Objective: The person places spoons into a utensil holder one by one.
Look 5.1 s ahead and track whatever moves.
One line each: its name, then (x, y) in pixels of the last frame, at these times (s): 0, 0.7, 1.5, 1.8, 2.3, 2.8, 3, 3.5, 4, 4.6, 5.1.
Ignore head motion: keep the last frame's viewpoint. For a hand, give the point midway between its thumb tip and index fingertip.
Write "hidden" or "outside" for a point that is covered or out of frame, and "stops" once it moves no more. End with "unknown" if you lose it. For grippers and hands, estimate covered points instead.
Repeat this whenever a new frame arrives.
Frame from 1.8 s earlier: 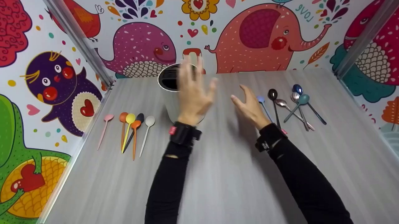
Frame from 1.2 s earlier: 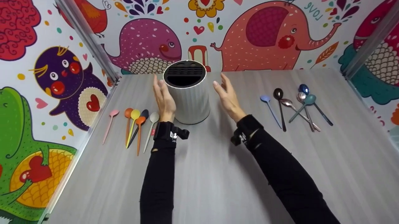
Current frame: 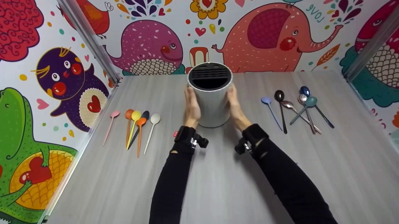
white cylindrical utensil holder with black top: (211, 95) (237, 104) (243, 116) stops
left hand: (187, 89) (212, 97) (218, 112) (217, 113) (217, 97) (221, 94) stops
right hand: (231, 88) (258, 98) (268, 112) (267, 113) (264, 112) (264, 113) (265, 113) (268, 108) (281, 80) (275, 91) (275, 97)

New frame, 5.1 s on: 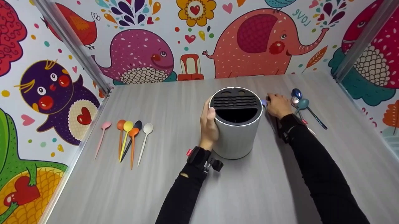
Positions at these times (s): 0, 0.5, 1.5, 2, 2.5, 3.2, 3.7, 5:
glossy black spoon: (276, 120) (274, 125) (275, 116) (280, 120) (278, 114) (281, 93) (273, 84) (258, 104)
right hand: (267, 101) (270, 102) (275, 92) (273, 94) (278, 92) (288, 67) (282, 60) (253, 95)

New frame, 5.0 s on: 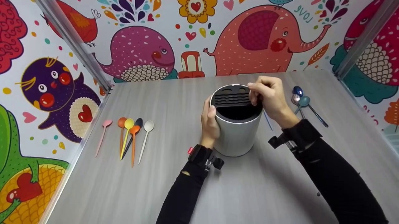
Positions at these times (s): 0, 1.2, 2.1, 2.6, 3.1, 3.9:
right hand: (254, 93) (261, 94) (260, 93) (260, 92) (276, 73) (300, 89)

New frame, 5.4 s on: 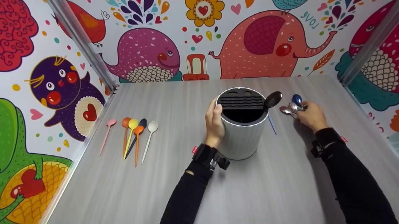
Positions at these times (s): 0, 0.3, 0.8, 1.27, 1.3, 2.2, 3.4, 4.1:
teal spoon: (302, 109) (305, 107) (305, 120) (296, 126) (296, 125) (292, 112) (265, 107) (250, 108)
right hand: (300, 111) (300, 109) (293, 107) (294, 104) (295, 103) (304, 85) (272, 84) (249, 103)

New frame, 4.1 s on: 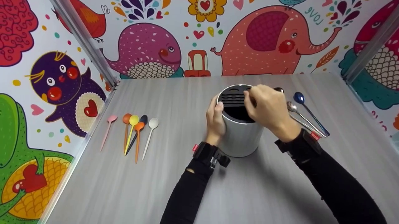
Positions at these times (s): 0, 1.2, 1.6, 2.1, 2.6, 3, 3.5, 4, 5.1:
teal spoon: (251, 106) (239, 115) stops
shiny rose-gold spoon: (295, 119) (295, 119) (295, 119) (295, 119) (295, 119) (295, 119) (279, 112) (279, 115) hidden
right hand: (251, 100) (262, 91) (276, 79) (287, 73) (281, 92) (278, 110) (281, 117) (279, 120) (273, 106)

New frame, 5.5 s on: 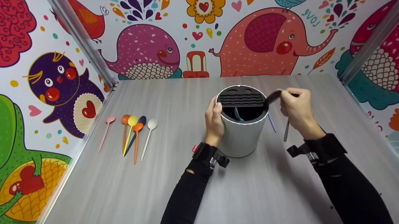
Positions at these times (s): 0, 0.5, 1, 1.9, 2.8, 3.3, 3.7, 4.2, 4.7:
shiny rose-gold spoon: (289, 119) (290, 111) (294, 103) (272, 102) (257, 111) (257, 111) (253, 113) (252, 111) (265, 109)
right hand: (282, 101) (287, 92) (307, 78) (281, 84) (255, 100) (257, 102) (254, 106) (256, 106) (274, 96)

